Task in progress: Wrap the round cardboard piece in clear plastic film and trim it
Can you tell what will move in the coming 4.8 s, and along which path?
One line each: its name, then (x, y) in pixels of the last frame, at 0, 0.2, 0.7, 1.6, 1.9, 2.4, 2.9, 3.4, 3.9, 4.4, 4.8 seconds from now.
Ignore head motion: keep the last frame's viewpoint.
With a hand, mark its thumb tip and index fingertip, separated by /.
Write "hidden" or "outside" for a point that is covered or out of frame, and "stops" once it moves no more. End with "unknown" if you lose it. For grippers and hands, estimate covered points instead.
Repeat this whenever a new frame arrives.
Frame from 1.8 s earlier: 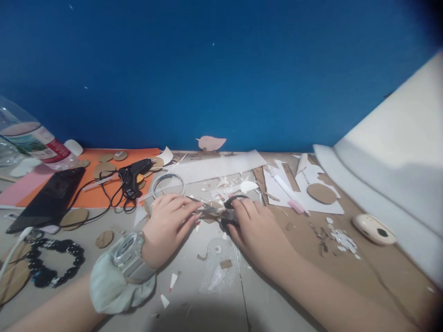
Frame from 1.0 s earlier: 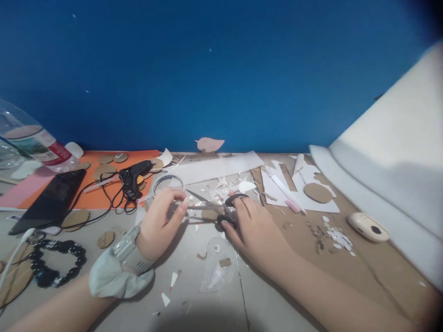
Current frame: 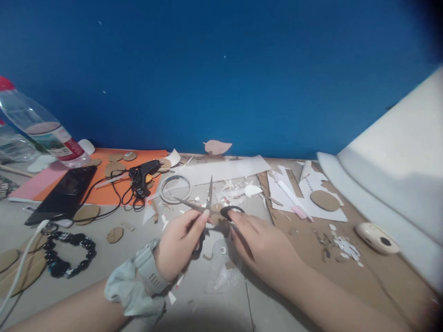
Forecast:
black-handled scissors: (208, 213) (206, 213) (220, 227) (221, 230) stops
left hand: (208, 213)/(209, 226) (206, 209)/(207, 224) (218, 232)/(212, 253) (219, 234)/(221, 247) (219, 234)/(219, 246) (219, 232)/(220, 246) (220, 234)/(218, 248) stops
right hand: (235, 231)/(226, 212) (239, 230)/(230, 215) (241, 240)/(229, 216) (243, 238)/(232, 221) (243, 236)/(233, 217) (242, 236)/(231, 220) (239, 230)/(232, 218) (238, 225)/(233, 216) (237, 223)/(233, 219) (241, 225)/(234, 222) (241, 228)/(235, 225)

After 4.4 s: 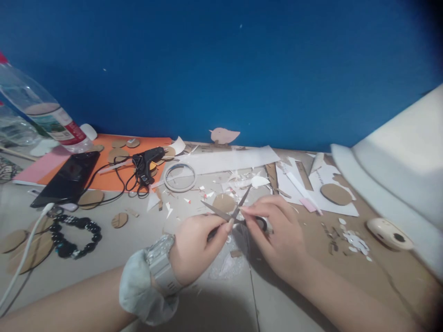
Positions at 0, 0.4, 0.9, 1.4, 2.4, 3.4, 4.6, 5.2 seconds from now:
black-handled scissors: (232, 219) (230, 218) (228, 215) (231, 219) (230, 220) (230, 222) (231, 233) (231, 233)
left hand: (229, 223)/(227, 239) (229, 221)/(226, 237) (226, 215)/(223, 232) (226, 219)/(223, 235) (229, 223)/(228, 236) (229, 225)/(228, 238) (233, 231)/(223, 248) (233, 230)/(223, 246)
right hand: (249, 214)/(243, 211) (249, 218)/(244, 215) (255, 197)/(253, 195) (246, 210)/(242, 210) (244, 211)/(242, 211) (245, 209)/(242, 213) (253, 223)/(245, 226) (255, 222)/(243, 223)

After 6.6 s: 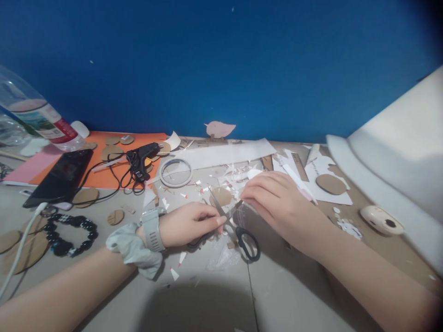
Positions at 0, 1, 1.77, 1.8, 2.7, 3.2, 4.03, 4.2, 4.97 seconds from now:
right hand: (250, 200)/(244, 202) (260, 174)/(261, 180) (261, 175)/(253, 176) (259, 176)/(254, 177) (255, 179)/(251, 182) (253, 182)/(254, 186) (252, 184)/(254, 186) (253, 182)/(257, 188) (256, 181)/(261, 182)

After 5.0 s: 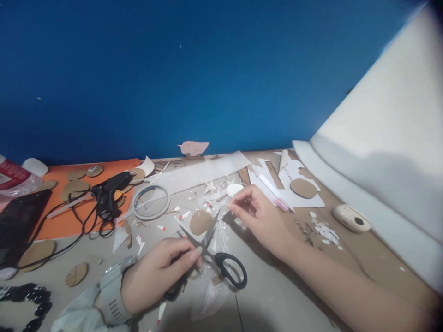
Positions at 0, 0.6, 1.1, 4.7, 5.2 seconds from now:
black-handled scissors: (203, 249) (203, 249) (204, 250) (224, 180) (227, 181)
right hand: (230, 203)/(236, 203) (233, 203)/(227, 195) (236, 202)/(228, 189) (231, 205)/(226, 188) (229, 209)/(223, 188)

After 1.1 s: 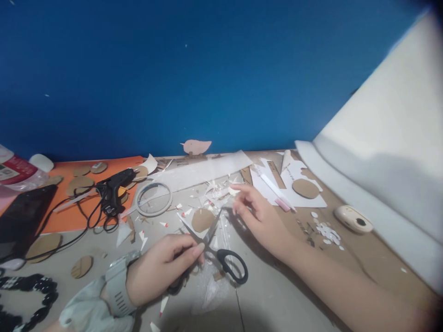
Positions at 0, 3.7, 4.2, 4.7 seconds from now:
black-handled scissors: (206, 246) (227, 179) (229, 179) (235, 184)
right hand: (238, 200)/(230, 187) (233, 203)/(228, 186) (232, 206)/(226, 186) (235, 208)/(224, 196)

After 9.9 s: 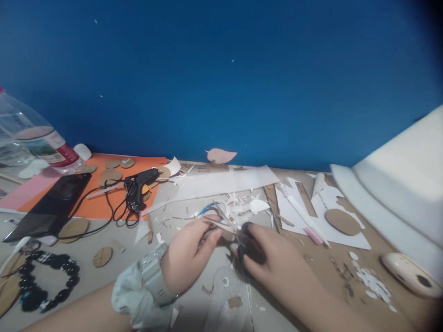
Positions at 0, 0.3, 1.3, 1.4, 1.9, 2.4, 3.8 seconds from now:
left hand: (218, 229)/(223, 226) (219, 229)/(222, 229) (220, 229)/(223, 233) (220, 229)/(223, 234) (220, 229)/(225, 230) (220, 228)/(226, 228) (215, 226)/(219, 238)
right hand: (247, 249)/(252, 249) (246, 248)/(256, 251) (248, 247)/(256, 250) (248, 247)/(256, 250) (250, 246)/(257, 249) (251, 243)/(256, 246) (253, 244)/(251, 239)

